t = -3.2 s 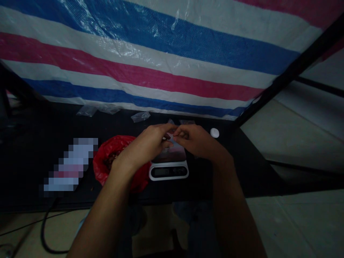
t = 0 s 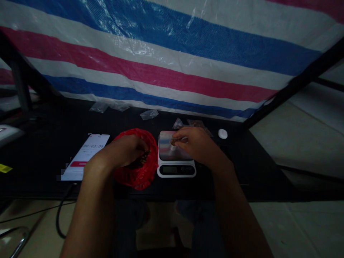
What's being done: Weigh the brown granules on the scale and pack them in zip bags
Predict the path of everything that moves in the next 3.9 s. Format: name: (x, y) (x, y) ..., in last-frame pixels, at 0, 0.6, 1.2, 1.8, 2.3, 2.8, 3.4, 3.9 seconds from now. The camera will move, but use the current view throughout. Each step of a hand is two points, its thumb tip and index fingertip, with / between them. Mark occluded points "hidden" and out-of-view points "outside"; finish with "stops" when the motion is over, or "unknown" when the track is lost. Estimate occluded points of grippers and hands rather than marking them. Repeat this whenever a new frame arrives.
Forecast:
left hand: (144, 152)/(147, 159) (169, 138)/(173, 140) (166, 143)/(167, 144) (172, 138)/(175, 142) (169, 137)/(172, 137) unknown
right hand: (175, 142)/(171, 143) (179, 135)/(171, 135) (202, 167)/(199, 167) (212, 176)/(205, 176) (195, 152)/(189, 154) (181, 144)/(176, 144) (179, 144)/(176, 146) (162, 142)/(157, 140)

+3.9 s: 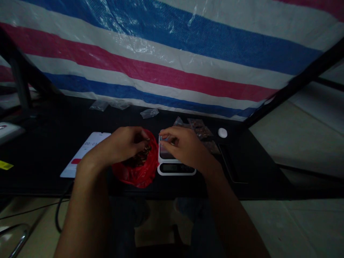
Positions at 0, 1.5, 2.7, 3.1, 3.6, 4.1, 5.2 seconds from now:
small clear plastic cup: (174, 143) (174, 143) (174, 143) (174, 143) (174, 143) (175, 135) (170, 130)
small clear zip bag: (180, 123) (180, 123) (183, 120) (167, 117) (155, 130) (163, 137) (166, 131)
left hand: (145, 144)/(148, 145) (171, 137)/(178, 137) (158, 128)/(161, 127) (170, 127)/(162, 105) (159, 134)/(164, 131) (163, 144)/(165, 138) (172, 142)/(172, 126)
right hand: (163, 141)/(157, 138) (181, 138)/(176, 139) (185, 119)/(183, 120) (177, 118)/(181, 116) (180, 145)/(178, 133) (175, 143)/(172, 134) (173, 132)/(164, 122)

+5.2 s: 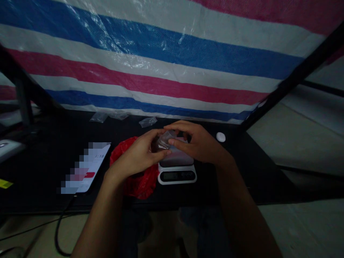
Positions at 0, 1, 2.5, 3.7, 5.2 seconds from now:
small clear plastic cup: (168, 139) (175, 151) stops
small clear zip bag: (164, 141) (161, 139) (166, 140) (167, 143) (199, 137)
left hand: (171, 151)/(170, 135) (172, 143)/(164, 117) (161, 128)/(160, 124) (168, 135)/(162, 122) (133, 142)/(134, 141)
right hand: (171, 141)/(162, 131) (174, 147)/(171, 138) (176, 129)/(175, 132) (169, 135)/(169, 137) (189, 131)/(185, 129)

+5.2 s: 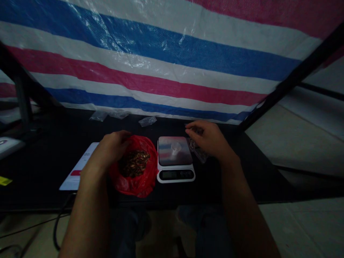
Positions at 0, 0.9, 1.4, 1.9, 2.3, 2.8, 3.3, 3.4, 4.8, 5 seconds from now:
left hand: (133, 141)/(134, 140) (131, 131)/(136, 127) (132, 149)/(139, 149) (129, 162)/(136, 156) (128, 156)/(133, 157) (130, 155)/(135, 157) (133, 156)/(138, 158) (133, 156)/(139, 158) stops
right hand: (188, 131)/(184, 129) (143, 175)/(142, 181) (133, 164)/(136, 158) (136, 157)/(133, 159) (138, 155)/(137, 160) (149, 144)/(144, 143) (174, 142)/(170, 139) (174, 143)/(170, 140) (174, 148)/(171, 143) (175, 147)/(172, 142)

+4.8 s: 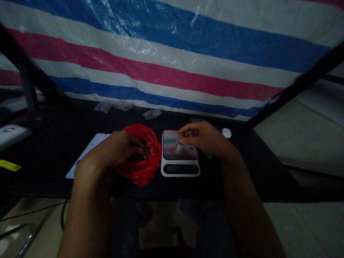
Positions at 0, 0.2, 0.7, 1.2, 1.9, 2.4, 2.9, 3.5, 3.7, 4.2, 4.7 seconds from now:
left hand: (139, 149)/(144, 153) (139, 149)/(145, 152) (139, 149)/(143, 153) (140, 148)/(145, 152) (143, 144)/(149, 147) (177, 137)/(182, 142) (180, 139)/(186, 141) (185, 141)/(197, 131) (179, 136)/(189, 124) unknown
right hand: (179, 142)/(177, 136) (180, 141)/(177, 136) (181, 140)/(177, 136) (179, 138)/(175, 133) (194, 145)/(192, 149) (187, 138)/(183, 138) (186, 139)/(184, 142) (189, 135)/(187, 137) (191, 131)/(187, 134) (142, 152)/(138, 154) (145, 151)/(141, 154)

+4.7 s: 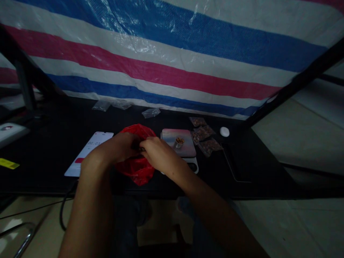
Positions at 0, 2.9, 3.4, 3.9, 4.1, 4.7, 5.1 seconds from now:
right hand: (144, 150)/(140, 152) (162, 148)/(158, 155) (147, 149)/(141, 152) (145, 150)/(141, 153) (148, 147)/(143, 153) (178, 136)/(172, 136) (180, 139)/(176, 142)

